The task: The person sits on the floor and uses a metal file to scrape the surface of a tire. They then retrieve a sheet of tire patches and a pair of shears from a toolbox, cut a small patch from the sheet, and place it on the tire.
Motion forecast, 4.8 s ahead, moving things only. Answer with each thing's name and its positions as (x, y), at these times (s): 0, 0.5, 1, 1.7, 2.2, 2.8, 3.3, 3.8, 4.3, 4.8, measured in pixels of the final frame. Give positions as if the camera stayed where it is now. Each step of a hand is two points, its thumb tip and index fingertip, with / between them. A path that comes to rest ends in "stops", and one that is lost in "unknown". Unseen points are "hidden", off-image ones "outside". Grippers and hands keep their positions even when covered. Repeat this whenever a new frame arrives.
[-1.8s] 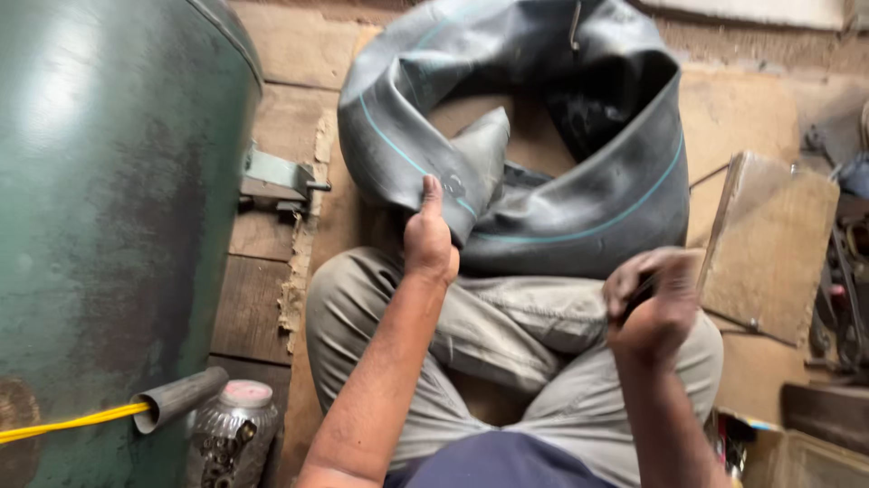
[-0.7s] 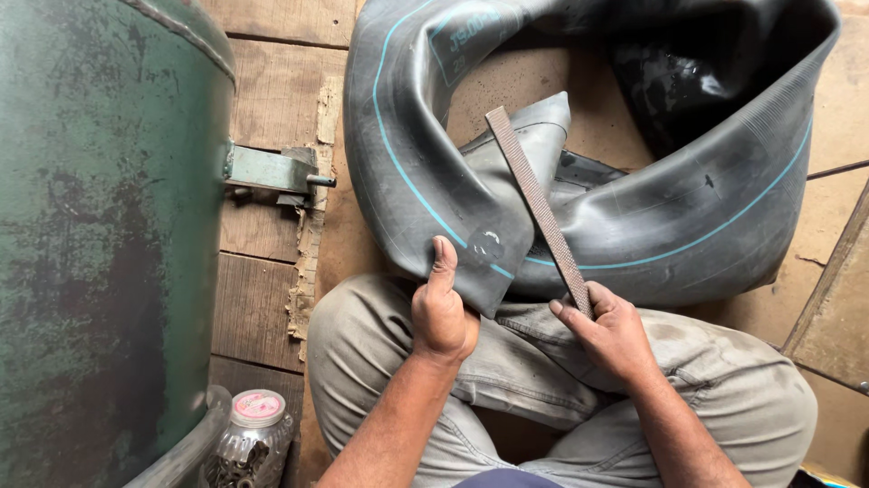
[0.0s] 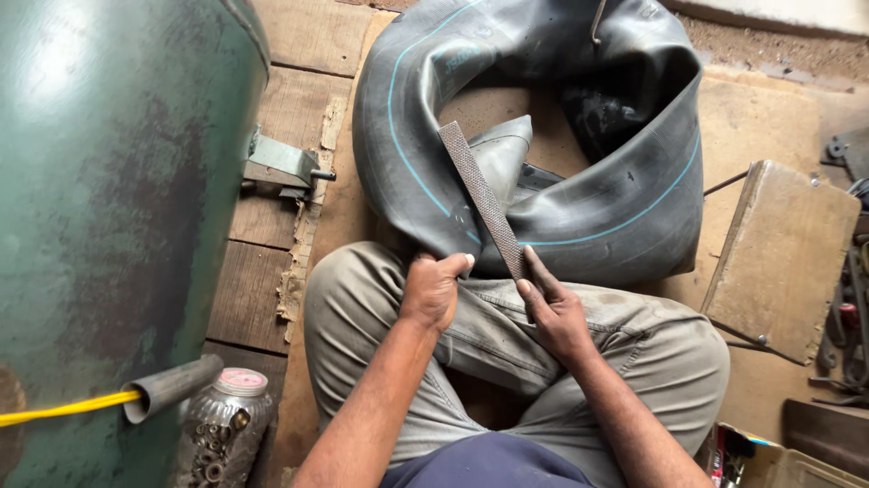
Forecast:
black rubber tire inner tube: (502, 156) (506, 164) (505, 164) (502, 163) (507, 164) (505, 158) (510, 158) (507, 160) (519, 157) (521, 158)
flat metal file: (486, 206) (466, 190) (501, 261) (470, 209) (509, 283) (512, 273) (506, 217) (502, 131) (494, 131) (504, 191)
left hand: (471, 258)/(472, 245) (481, 259)/(482, 256) (477, 262)/(476, 258) (470, 256)/(466, 246) (481, 266)/(483, 264) (477, 260)/(479, 252) (478, 254)/(478, 256) (483, 254)/(483, 251) (487, 257)/(487, 256) (490, 259)/(492, 259)
right hand: (524, 288)/(531, 254) (505, 277)/(511, 245) (537, 342)/(541, 308) (507, 297)/(512, 264) (544, 352)/(547, 318) (539, 341)/(544, 307) (538, 300)/(545, 272) (523, 221)/(530, 186) (512, 217)/(520, 190) (517, 276)/(527, 246)

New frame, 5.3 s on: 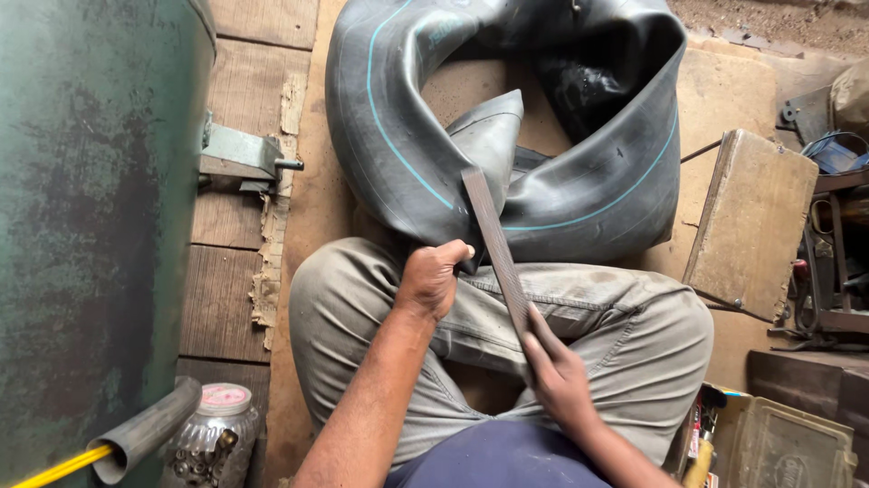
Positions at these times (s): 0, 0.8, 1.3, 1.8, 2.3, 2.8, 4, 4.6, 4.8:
black rubber tire inner tube: (489, 138) (494, 136) (493, 135) (493, 138) (500, 134) (507, 134) (502, 134) (498, 136) (494, 132)
flat metal file: (501, 263) (470, 137) (496, 239) (510, 269) (496, 177) (486, 96) (472, 94) (458, 98) (506, 216)
left hand: (470, 248)/(469, 247) (467, 239)/(470, 240) (469, 246)/(473, 245) (472, 246)/(468, 246) (465, 245)/(466, 238) (475, 241)/(478, 239) (473, 243)/(473, 224) (467, 242)/(473, 228) (466, 243)/(467, 228)
right hand: (528, 330)/(529, 297) (489, 225)/(493, 192) (515, 310)/(512, 282) (531, 331)/(535, 294) (524, 260)/(530, 229) (504, 191)/(514, 155) (496, 203)/(503, 170) (488, 193)/(495, 158) (540, 289)/(544, 260)

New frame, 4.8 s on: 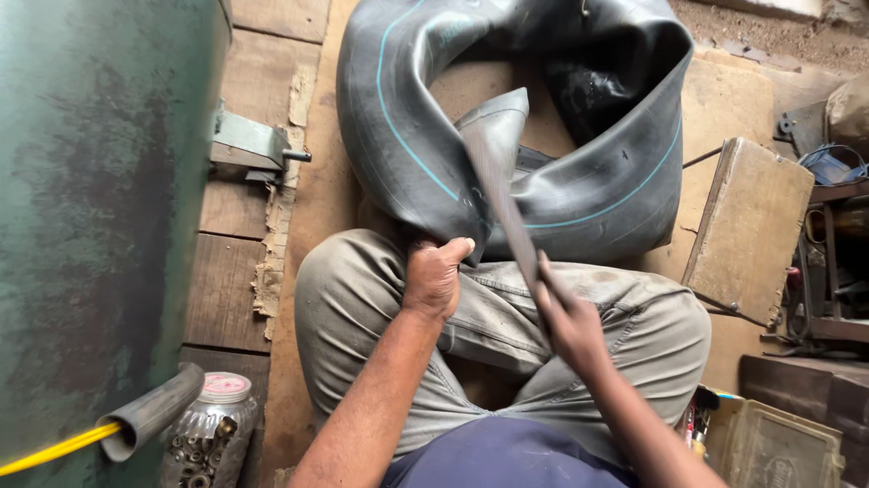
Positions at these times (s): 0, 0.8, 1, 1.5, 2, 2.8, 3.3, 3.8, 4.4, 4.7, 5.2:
black rubber tire inner tube: (500, 133) (496, 136) (498, 133) (493, 133) (495, 132) (495, 130) (495, 134) (482, 142) (478, 144) (481, 138) (491, 136)
flat metal file: (508, 217) (499, 258) (459, 120) (476, 200) (497, 268) (469, 142) (634, 146) (505, 177) (502, 178) (510, 164) (520, 227)
left hand: (469, 242)/(470, 227) (469, 250)/(471, 231) (469, 242)/(473, 227) (472, 236)/(473, 239) (468, 245)/(473, 241) (468, 237)/(471, 237) (458, 224)/(461, 215) (418, 216)/(432, 208) (420, 213)/(436, 206) (422, 197)/(440, 199) (457, 231)/(458, 217)
right hand: (540, 290)/(544, 261) (528, 328)/(532, 300) (489, 208)/(493, 178) (501, 278)/(506, 249) (529, 332)/(531, 296) (493, 228)/(497, 198) (587, 230)/(565, 240) (521, 246)/(518, 262) (500, 257)/(507, 254) (509, 248)/(518, 239) (565, 309)/(564, 276)

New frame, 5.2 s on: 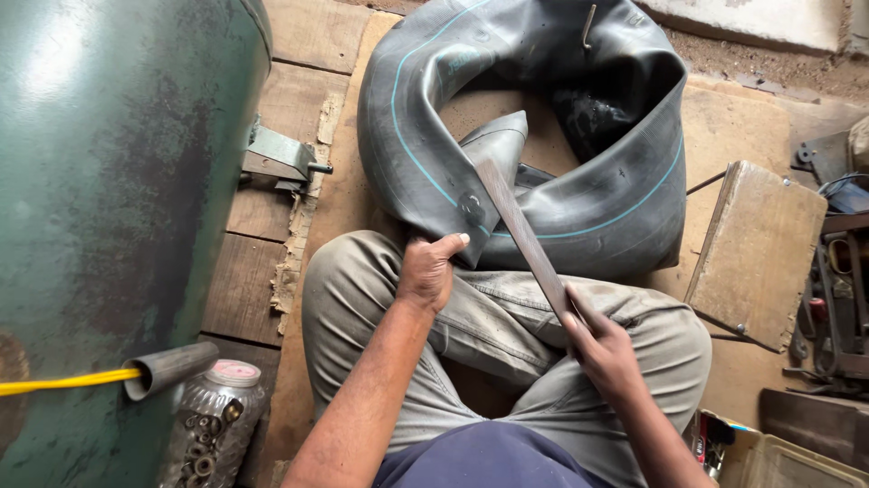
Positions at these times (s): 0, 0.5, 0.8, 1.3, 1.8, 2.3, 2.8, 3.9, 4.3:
flat metal file: (527, 241) (438, 126) (514, 272) (500, 210) (452, 141) (445, 169) (501, 250) (509, 253) (442, 123)
left hand: (463, 238)/(464, 225) (466, 238)/(468, 225) (467, 245)/(468, 228) (467, 242)/(467, 230) (464, 241)/(465, 224) (463, 244)/(466, 231) (470, 248)/(471, 236) (466, 252)/(467, 248) (468, 246)/(470, 245)
right hand: (569, 322)/(570, 290) (485, 216)/(493, 186) (560, 339)/(557, 308) (547, 290)/(548, 260) (496, 222)/(500, 192) (495, 253)/(498, 222) (552, 324)/(549, 293) (560, 318)/(559, 288) (490, 215)/(494, 187)

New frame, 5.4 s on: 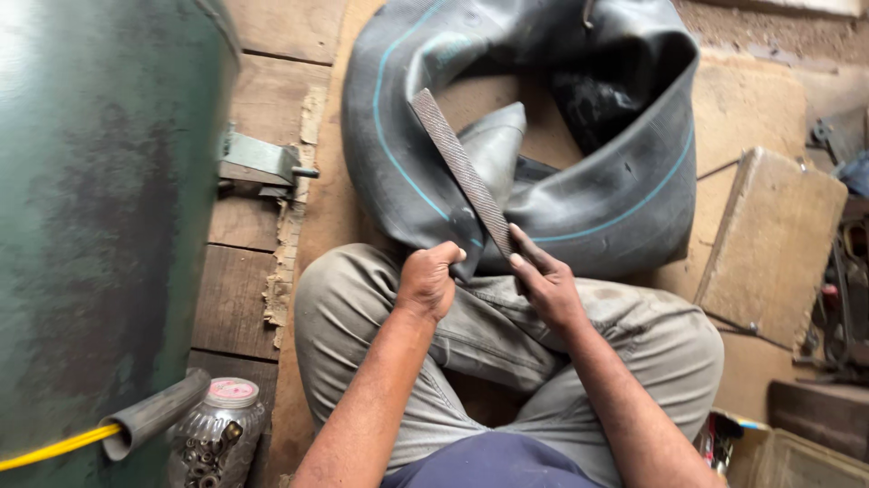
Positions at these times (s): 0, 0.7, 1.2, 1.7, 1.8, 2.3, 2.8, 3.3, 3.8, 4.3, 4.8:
black rubber tire inner tube: (494, 149) (503, 148) (501, 151) (500, 152) (499, 148) (503, 151) (499, 151) (495, 153) (515, 152) (503, 144) (511, 153)
flat metal file: (467, 176) (449, 105) (462, 157) (491, 227) (463, 151) (500, 239) (515, 268) (521, 172) (495, 107) (479, 152) (514, 248)
left hand: (462, 250)/(462, 247) (468, 251)/(469, 246) (467, 250)/(466, 243) (469, 253)/(468, 247) (466, 248)/(465, 241) (473, 251)/(472, 249) (473, 249)/(470, 242) (471, 247)/(471, 238) (471, 244)/(474, 236) (468, 241)/(472, 237) (489, 264)/(493, 267)
right hand: (514, 262)/(513, 230) (495, 211)/(500, 178) (505, 255)/(508, 221) (527, 313)/(530, 280) (501, 252)/(505, 220) (532, 323)/(539, 288) (545, 337)/(549, 303) (547, 258)/(551, 220) (512, 208)/(521, 175) (502, 246)/(506, 215) (527, 335)/(534, 298)

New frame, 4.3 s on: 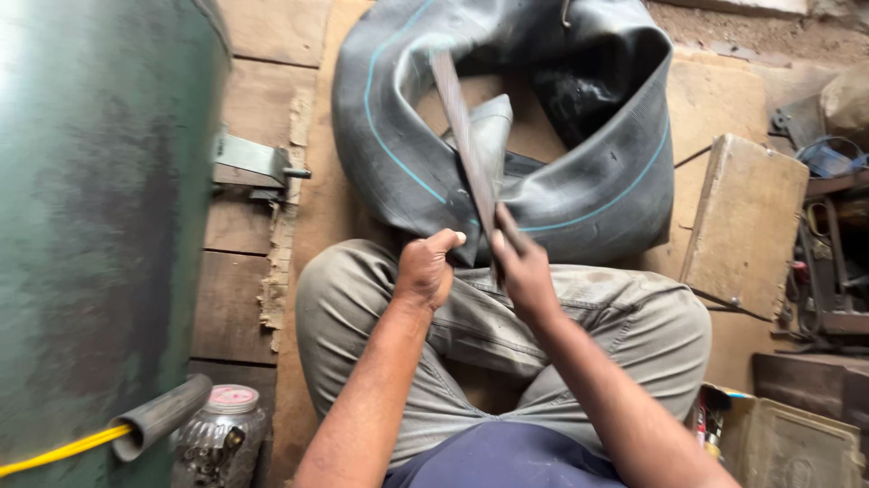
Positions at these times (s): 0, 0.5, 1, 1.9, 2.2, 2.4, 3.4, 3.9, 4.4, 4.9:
flat metal file: (467, 146) (504, 239) (512, 253) (471, 131) (500, 257) (482, 214) (499, 200) (467, 114) (443, 143) (491, 242)
left hand: (460, 235)/(464, 230) (481, 256)/(485, 259) (475, 247)/(475, 248) (471, 238)/(478, 235) (471, 246)/(475, 238) (472, 241)/(477, 240) (466, 244)/(472, 231) (467, 238)/(472, 237) (464, 238)/(468, 238) (470, 248)/(471, 250)
right hand: (494, 237)/(495, 207) (522, 322)/(526, 287) (534, 332)/(537, 297) (488, 225)/(494, 193) (530, 325)/(532, 291) (503, 296)/(509, 265) (531, 280)/(534, 257) (499, 210)/(505, 177) (483, 236)/(487, 204) (525, 317)/(531, 283)

